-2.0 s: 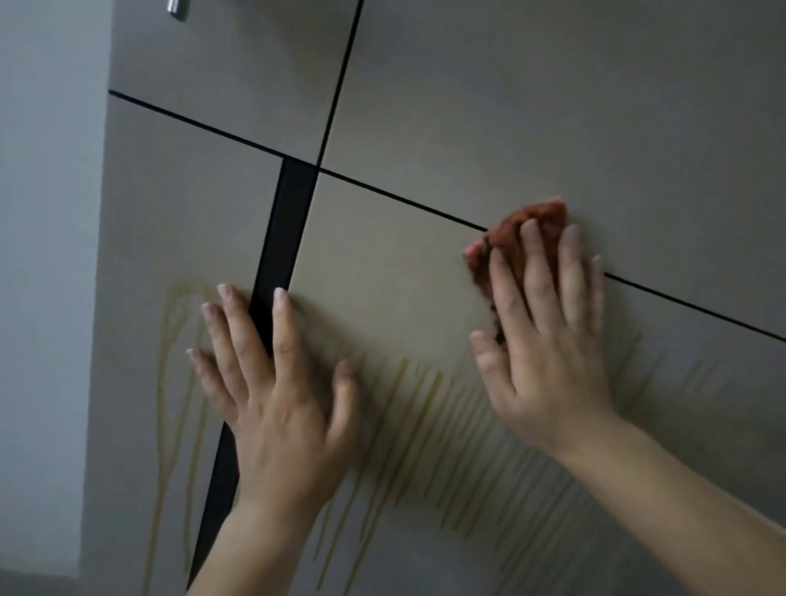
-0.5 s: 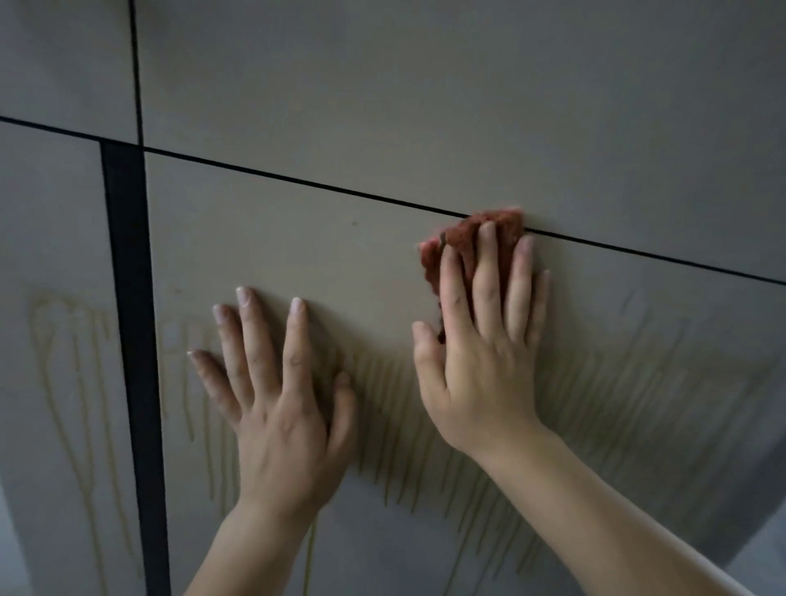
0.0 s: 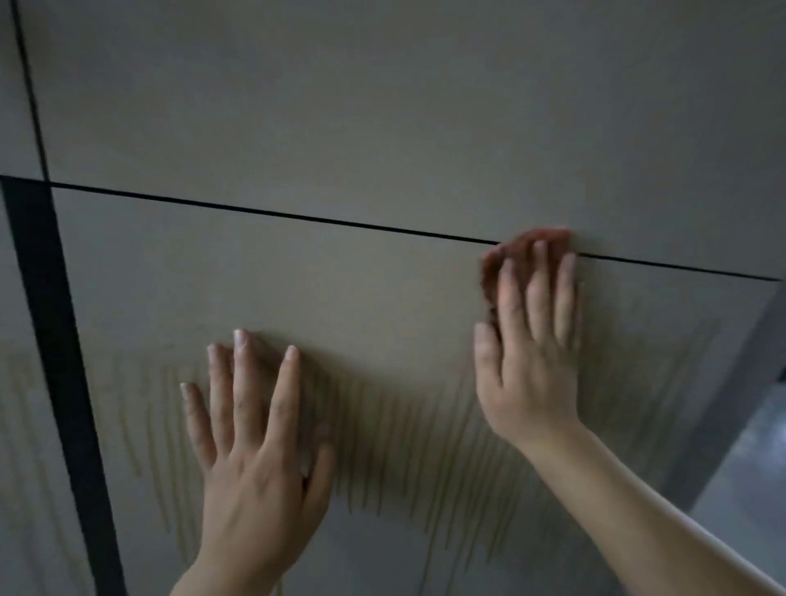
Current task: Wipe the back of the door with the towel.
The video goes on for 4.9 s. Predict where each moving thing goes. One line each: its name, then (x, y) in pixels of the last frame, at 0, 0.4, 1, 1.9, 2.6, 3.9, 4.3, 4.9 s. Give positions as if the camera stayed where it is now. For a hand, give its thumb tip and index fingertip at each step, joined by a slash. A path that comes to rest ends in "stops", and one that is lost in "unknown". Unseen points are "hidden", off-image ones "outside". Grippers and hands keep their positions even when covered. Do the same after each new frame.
reddish-brown towel: (528, 268) (617, 265) (586, 308) (723, 337) (686, 418) (632, 369) (574, 354) (466, 378)
left hand: (320, 429)/(285, 347) (421, 410)/(416, 333) (510, 403)/(507, 329) (542, 416)/(561, 344) (542, 467)/(567, 397) (507, 470)/(523, 399) (455, 453)/(445, 377) (406, 457)/(380, 390)
right hand: (483, 316)/(514, 256) (556, 299)/(603, 249) (557, 357)/(582, 298) (676, 364)/(714, 325) (639, 431)/(677, 409) (584, 403)/(615, 360) (524, 401)/(555, 347) (452, 437)/(451, 372)

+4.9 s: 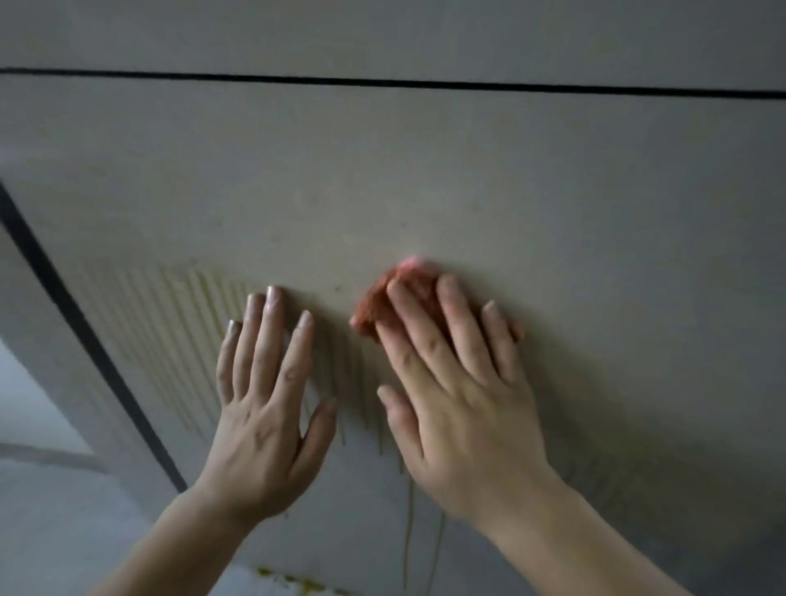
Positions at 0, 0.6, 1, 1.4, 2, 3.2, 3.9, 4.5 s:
reddish-brown towel: (418, 305) (309, 305) (211, 272) (127, 284) outside (61, 336) (42, 371) (107, 429)
left hand: (330, 387)/(300, 306) (221, 360)/(169, 293) (164, 344)/(107, 287) (133, 343)/(77, 297) (7, 313)/outside (109, 343)/(39, 311) (73, 362)/(25, 353) (140, 415)/(87, 409)
right hand: (389, 375)/(391, 294) (276, 379)/(282, 297) (190, 352)/(191, 272) (126, 360)/(116, 292) (24, 312)/(37, 283) (170, 387)/(141, 332) (177, 387)/(140, 333) (178, 422)/(150, 369)

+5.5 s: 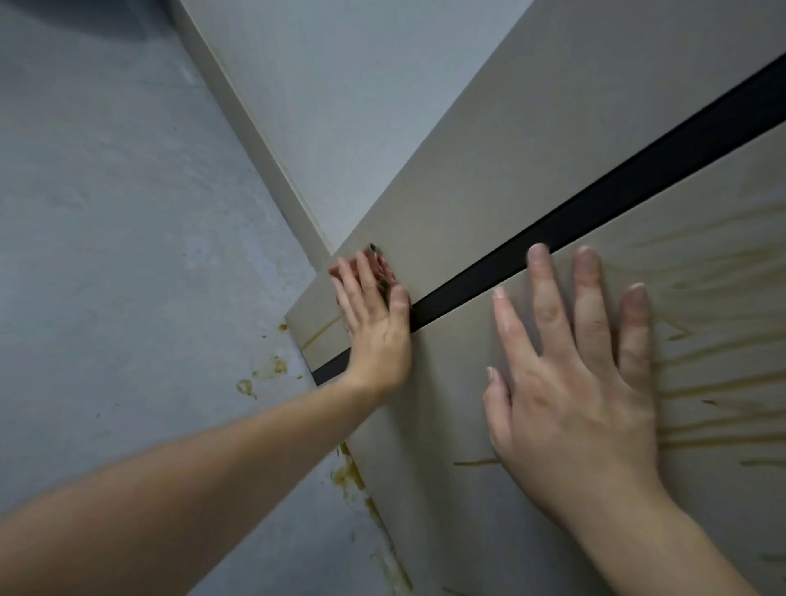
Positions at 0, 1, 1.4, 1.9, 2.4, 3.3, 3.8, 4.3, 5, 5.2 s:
reddish-brown towel: (366, 274) (343, 323) (318, 322) (298, 312) (364, 258) (515, 243) (766, 183) outside outside (725, 362)
left hand: (396, 283)/(357, 248) (364, 327)/(345, 300) (337, 322)/(313, 306) (313, 312)/(290, 306) (388, 269)/(356, 235) (548, 293)/(525, 208) (769, 289)/outside outside outside (724, 435)/outside
right hand: (506, 365)/(517, 282) (430, 384)/(436, 316) (423, 382)/(425, 319) (419, 380)/(426, 322) (445, 393)/(454, 327) (574, 485)/(590, 398) (767, 473)/outside outside outside (778, 566)/outside

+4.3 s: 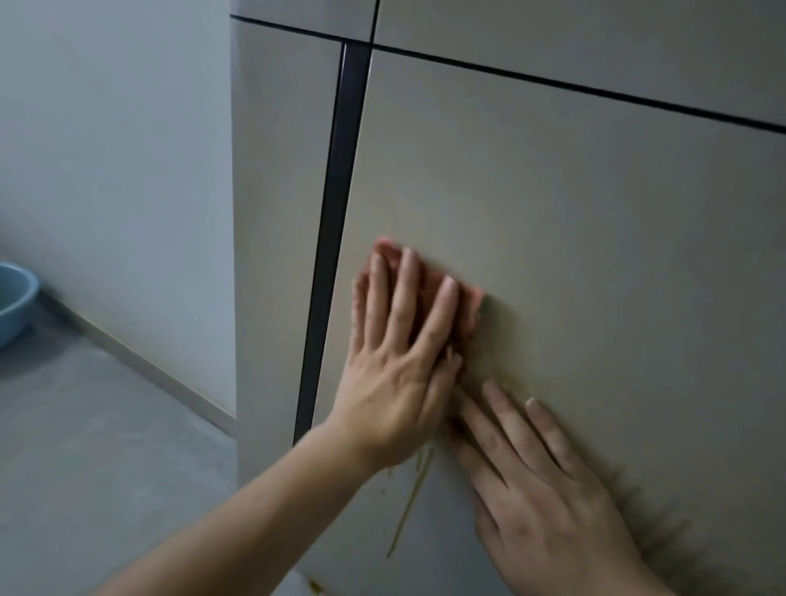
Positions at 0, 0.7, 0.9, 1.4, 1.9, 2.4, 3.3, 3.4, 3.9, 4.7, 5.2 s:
reddish-brown towel: (420, 292) (353, 300) (393, 403) (377, 456) (383, 482) (333, 378) (379, 486) (324, 421) (312, 483) (331, 566) (332, 561)
left hand: (451, 343)/(439, 266) (386, 325)/(358, 265) (429, 438)/(408, 376) (409, 473)/(373, 424) (420, 498)/(376, 453) (377, 388)/(336, 345) (410, 495)/(372, 450) (353, 429)/(315, 396) (335, 483)/(297, 470) (340, 555)/(311, 558) (341, 553)/(315, 554)
right hand: (485, 485)/(457, 413) (490, 496)/(472, 431) (490, 497)/(475, 428) (474, 504)/(457, 437) (466, 509)/(448, 444) (478, 523)/(459, 461) (462, 522)/(443, 461) (455, 525)/(438, 462) (433, 543)/(406, 482) (404, 552)/(391, 504) (417, 559)/(399, 508)

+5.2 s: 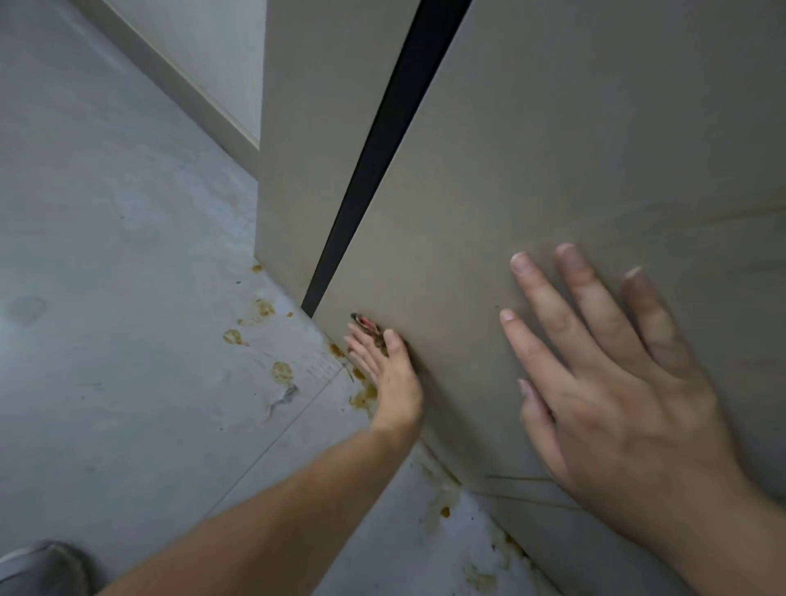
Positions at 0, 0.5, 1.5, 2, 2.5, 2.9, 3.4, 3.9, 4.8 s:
reddish-brown towel: (370, 333) (556, 274) outside hidden hidden hidden outside hidden outside
left hand: (384, 328)/(349, 321) (600, 318)/(573, 217) outside unknown
right hand: (538, 367)/(524, 296) (749, 413)/(738, 311) outside outside outside outside outside outside outside

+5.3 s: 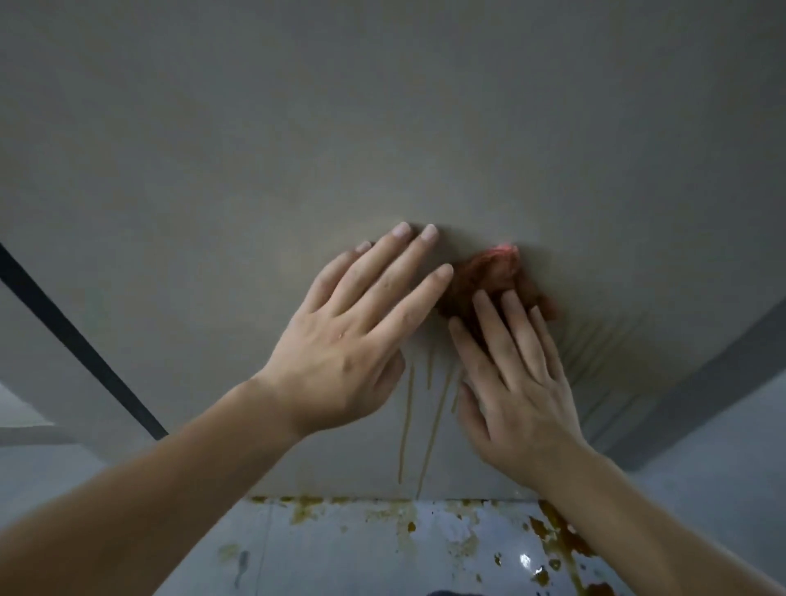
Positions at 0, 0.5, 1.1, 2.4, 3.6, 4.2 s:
reddish-brown towel: (494, 290) (710, 288) (582, 458) (566, 474) (656, 322) (535, 331)
left hand: (389, 318)/(439, 251) (382, 337)/(420, 254) (465, 440)/(505, 388) (495, 447)/(533, 404) (429, 388)/(465, 329) (407, 383)/(442, 330)
right hand: (464, 368)/(462, 306) (663, 275)/(726, 288) (560, 439)/(598, 452) (566, 465)/(573, 472) (595, 333)/(660, 318) (482, 359)/(533, 317)

